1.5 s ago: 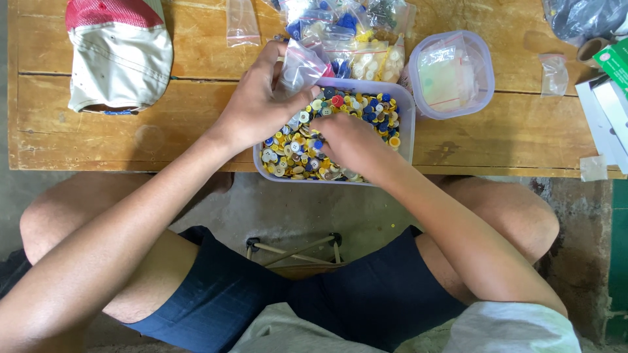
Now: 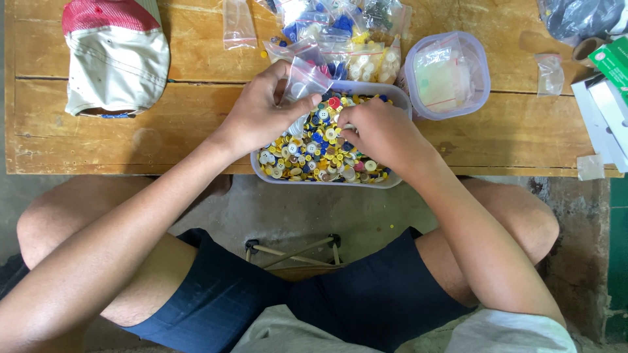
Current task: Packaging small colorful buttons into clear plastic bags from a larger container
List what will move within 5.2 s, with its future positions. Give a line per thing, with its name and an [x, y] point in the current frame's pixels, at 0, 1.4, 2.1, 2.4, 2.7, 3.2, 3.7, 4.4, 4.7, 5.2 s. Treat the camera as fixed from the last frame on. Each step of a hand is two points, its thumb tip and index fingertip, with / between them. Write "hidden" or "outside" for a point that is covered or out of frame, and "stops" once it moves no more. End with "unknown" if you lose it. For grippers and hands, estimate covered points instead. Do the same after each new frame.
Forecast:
small clear zip bag with buttons: [305, 82] [253, 46] [272, 60] stops
small clear zip bag with red seal: hidden hidden [438, 62] [357, 78] [338, 93] [321, 101] [322, 118] [331, 124] [317, 132] [318, 108]
left hand: [318, 98]/[313, 87] [245, 46]/[258, 45] [276, 53]/[263, 34] [329, 94]/[326, 59] [327, 98]/[326, 95] [319, 90]/[318, 93] [312, 63]/[327, 104] [328, 93]/[339, 89] [326, 77]/[344, 87] [336, 111]/[336, 120]
right hand: [345, 132]/[342, 129] [423, 67]/[444, 61] [427, 50]/[431, 70] [368, 76]/[362, 85] [358, 77]/[354, 91] [389, 67]/[418, 46] [339, 93]/[343, 96] [338, 102]/[332, 96] [338, 110]/[334, 106] [331, 117]/[317, 98]

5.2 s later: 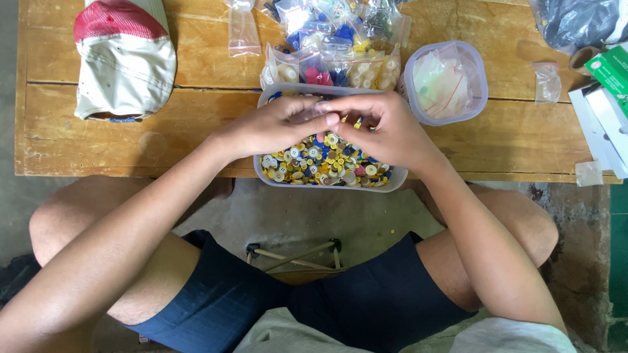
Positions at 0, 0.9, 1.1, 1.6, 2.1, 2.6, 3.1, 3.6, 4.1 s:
small clear zip bag with red seal: [319, 113] [314, 123] [313, 119] [310, 120] [310, 119] [309, 125] [310, 113] [312, 118] [316, 111]
cream button: hidden hidden hidden hidden [334, 139] [347, 124] [336, 126] [336, 114] hidden
left hand: [336, 116]/[336, 125] [332, 138]/[328, 118] [328, 133]/[328, 113] [328, 133]/[326, 111] [326, 130]/[324, 110] [321, 142]/[321, 118] [320, 130]/[316, 104] [327, 133]/[323, 108] [335, 119]/[330, 96]
right hand: [332, 121]/[318, 104] [358, 132]/[356, 129] [350, 134]/[346, 129] [337, 141]/[331, 138] [334, 141]/[330, 141] [345, 126]/[338, 121] [336, 128]/[332, 127] [337, 120]/[324, 107] [357, 112]/[348, 92]

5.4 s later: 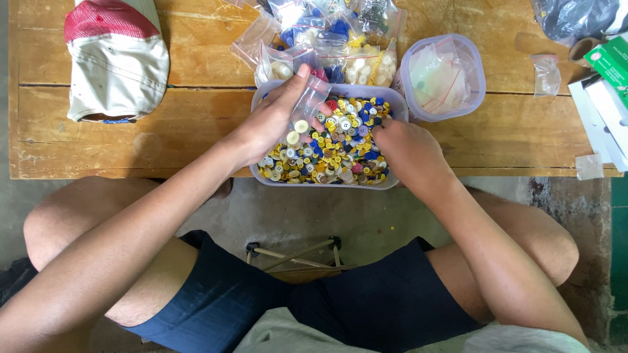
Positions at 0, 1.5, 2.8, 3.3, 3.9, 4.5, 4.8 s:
small clear zip bag with red seal: [306, 110] [308, 107] [318, 119] [319, 118] [301, 98] [294, 81] [292, 81]
left hand: [304, 68]/[331, 92] [327, 128]/[333, 119] [332, 133]/[338, 102] [336, 135]/[334, 101] [322, 94]/[310, 91] [312, 85]/[309, 86] [321, 100]/[306, 72]
right hand: [400, 147]/[387, 147] [337, 136]/[334, 112] [345, 118]/[330, 97] [344, 116]/[338, 120] [383, 161]/[387, 173] [340, 159]/[332, 153] [336, 139]/[329, 135]

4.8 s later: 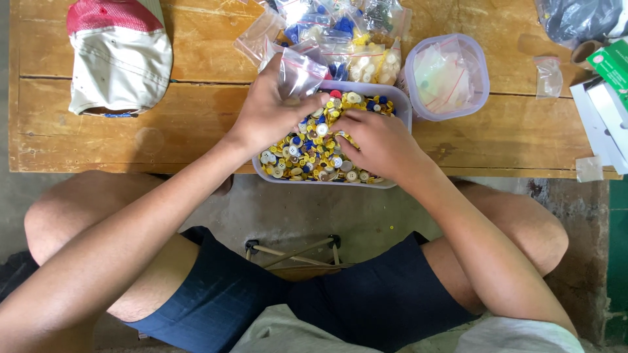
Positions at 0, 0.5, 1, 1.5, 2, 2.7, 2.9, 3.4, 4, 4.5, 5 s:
small clear zip bag with red seal: [299, 76] [300, 82] [289, 133] [280, 156] [280, 156] [285, 134] [286, 134] [284, 150] [286, 150] [288, 130] [284, 130]
left hand: [328, 97]/[313, 68] [310, 99]/[311, 67] [290, 147]/[283, 145] [262, 157]/[268, 149] [257, 151]/[265, 149] [270, 145]/[287, 125] [268, 144]/[289, 122] [264, 156]/[276, 144] [272, 156]/[279, 148] [291, 146]/[295, 133] [293, 150]/[298, 127]
right hand: [340, 137]/[333, 132] [319, 141]/[305, 142] [305, 145]/[292, 142] [289, 158]/[299, 159] [298, 159]/[296, 160] [306, 172]/[300, 170] [308, 172]/[302, 169] [312, 170]/[309, 166] [311, 140]/[304, 134] [305, 149]/[297, 142] [309, 145]/[302, 142]

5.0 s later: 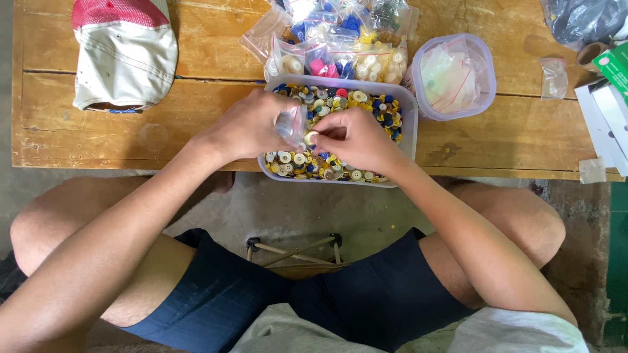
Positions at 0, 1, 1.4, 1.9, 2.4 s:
small clear zip bag with red seal: [291, 126] [292, 131] [290, 104] [294, 107] [309, 109]
few cream buttons: [312, 138] [307, 142] [317, 118] [328, 107] [335, 96]
left hand: [300, 147]/[305, 124] [283, 142]/[290, 134] [300, 117]/[309, 113] [319, 118]/[323, 103] [335, 126]/[331, 110]
right hand: [316, 142]/[308, 139] [309, 144]/[304, 140] [319, 122]/[316, 109] [327, 115]/[330, 101] [331, 105]/[338, 91]

